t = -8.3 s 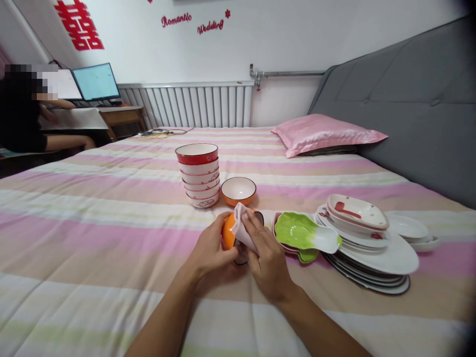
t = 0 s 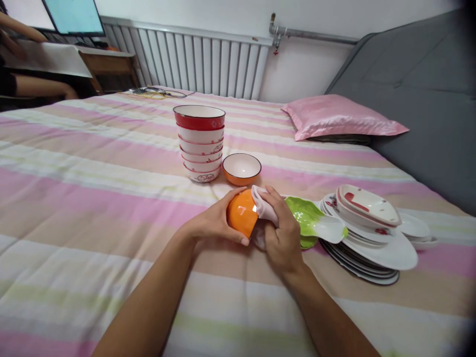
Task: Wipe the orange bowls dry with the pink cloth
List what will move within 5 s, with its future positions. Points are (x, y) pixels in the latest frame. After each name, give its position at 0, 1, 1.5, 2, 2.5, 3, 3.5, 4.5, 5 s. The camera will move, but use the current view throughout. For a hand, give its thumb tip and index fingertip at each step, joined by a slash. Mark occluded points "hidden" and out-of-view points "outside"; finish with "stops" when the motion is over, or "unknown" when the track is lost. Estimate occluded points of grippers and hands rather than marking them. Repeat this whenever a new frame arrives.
orange bowl: (245, 214) (255, 216) (250, 229) (254, 210) (249, 207) (246, 209) (234, 227) (239, 225) (236, 211)
pink cloth: (263, 207) (282, 209) (277, 204) (289, 199) (255, 209) (267, 200) (247, 211) (262, 206) (270, 203)
left hand: (249, 245)/(249, 188) (239, 191)/(238, 200) (239, 252)/(249, 201) (264, 228)/(244, 194) (255, 222)/(250, 205) (255, 226)/(241, 201) (245, 230)/(246, 222) (241, 243)/(238, 239) (228, 205)/(237, 196)
right hand: (272, 223)/(259, 193) (266, 208)/(268, 194) (268, 208)/(261, 194) (281, 204)/(289, 180) (241, 229)/(231, 204) (264, 208)/(264, 185) (245, 227)/(238, 200) unknown

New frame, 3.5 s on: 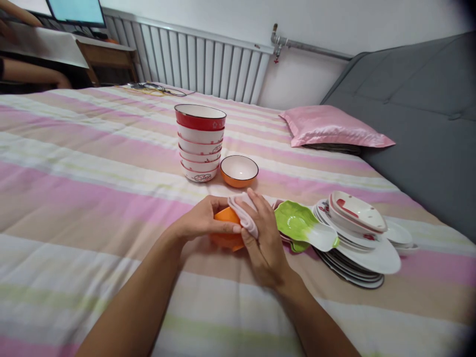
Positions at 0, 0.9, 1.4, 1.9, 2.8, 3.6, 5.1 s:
orange bowl: (232, 227) (237, 225) (235, 211) (234, 206) (225, 204) (234, 209) (233, 216)
pink cloth: (245, 212) (260, 207) (267, 205) (265, 207) (246, 209) (247, 214) (235, 222)
left hand: (243, 230)/(244, 223) (238, 243)/(235, 240) (228, 204)/(236, 196) (217, 182)/(226, 179) (209, 176)/(224, 178) (243, 194)/(245, 201) (236, 237)/(234, 232)

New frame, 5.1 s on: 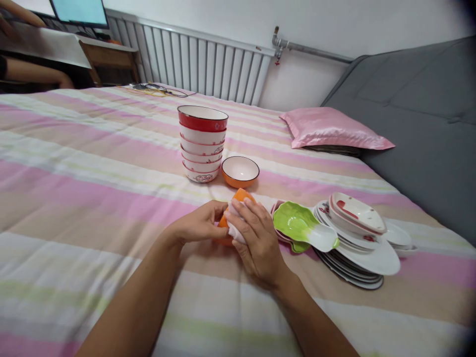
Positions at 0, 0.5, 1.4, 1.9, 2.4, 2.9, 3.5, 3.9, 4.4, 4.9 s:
orange bowl: (235, 216) (242, 233) (238, 227) (244, 223) (246, 218) (243, 231) (241, 234) (238, 229) (244, 226) (245, 231)
pink cloth: (237, 222) (265, 240) (251, 221) (263, 227) (247, 225) (262, 236) (260, 238) (245, 226) (260, 229) (264, 236)
left hand: (238, 237)/(236, 231) (239, 276)/(242, 264) (230, 255)/(240, 241) (238, 251)/(244, 251) (232, 240)/(241, 236) (238, 265)/(246, 258) (234, 266)/(240, 261) (241, 249)/(238, 246) (231, 242)/(239, 242) (247, 252)/(245, 249)
right hand: (235, 238)/(226, 215) (267, 205)/(255, 198) (249, 225)/(241, 202) (266, 216)/(258, 194) (225, 246)/(216, 222) (264, 214)/(253, 198) (261, 219)/(252, 199) (235, 238)/(231, 212) (263, 217)/(255, 197) (269, 216)/(256, 197)

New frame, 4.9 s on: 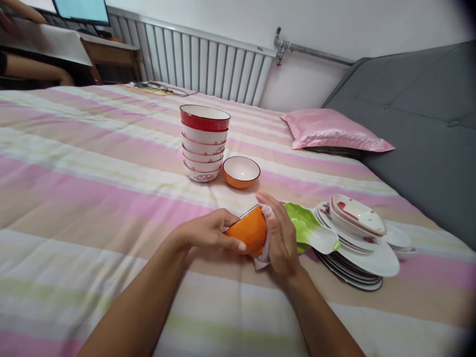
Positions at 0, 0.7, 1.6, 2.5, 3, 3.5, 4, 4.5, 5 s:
orange bowl: (247, 231) (242, 235) (240, 236) (243, 239) (248, 229) (244, 218) (238, 219) (240, 219) (233, 240)
pink cloth: (266, 236) (255, 232) (250, 230) (260, 249) (272, 229) (265, 218) (252, 204) (254, 209) (257, 235)
left hand: (249, 252)/(246, 249) (247, 261)/(246, 255) (244, 258)/(244, 254) (240, 275)/(245, 264) (245, 256)/(247, 251) (247, 228)/(248, 222) (247, 220)/(242, 218) (233, 244)/(229, 242) (233, 258)/(242, 252)
right hand: (271, 216)/(258, 197) (253, 224)/(243, 205) (247, 231)/(238, 209) (261, 217)/(246, 209) (285, 210)/(278, 202) (262, 217)/(270, 189) (252, 236)/(244, 198) (258, 231)/(251, 195) (258, 236)/(248, 203)

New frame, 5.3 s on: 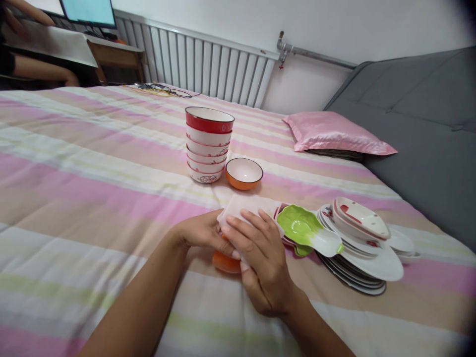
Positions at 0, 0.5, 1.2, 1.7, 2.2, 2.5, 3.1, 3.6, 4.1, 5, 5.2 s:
orange bowl: (231, 245) (241, 245) (243, 249) (236, 249) (246, 248) (249, 244) (242, 227) (235, 219) (231, 218) (228, 213) (227, 213)
pink cloth: (238, 221) (263, 253) (267, 253) (250, 229) (268, 249) (274, 239) (270, 229) (258, 224) (244, 215) (250, 237) (252, 238)
left hand: (241, 260)/(248, 250) (243, 273)/(242, 262) (240, 277)/(241, 266) (240, 262)/(245, 257) (244, 275)/(249, 267) (246, 270)/(252, 262) (249, 214)/(253, 215) (234, 197)/(241, 195) (231, 194)/(238, 192) (222, 189)/(226, 188) (221, 190)/(225, 189)
right hand: (245, 262)/(224, 227) (260, 225)/(244, 207) (263, 228)/(249, 206) (236, 257)/(220, 227) (268, 218)/(249, 205) (273, 207)/(257, 198) (269, 210)/(259, 196) (265, 220)/(259, 196) (255, 237)/(239, 215) (262, 229)/(249, 226) (264, 225)/(250, 224)

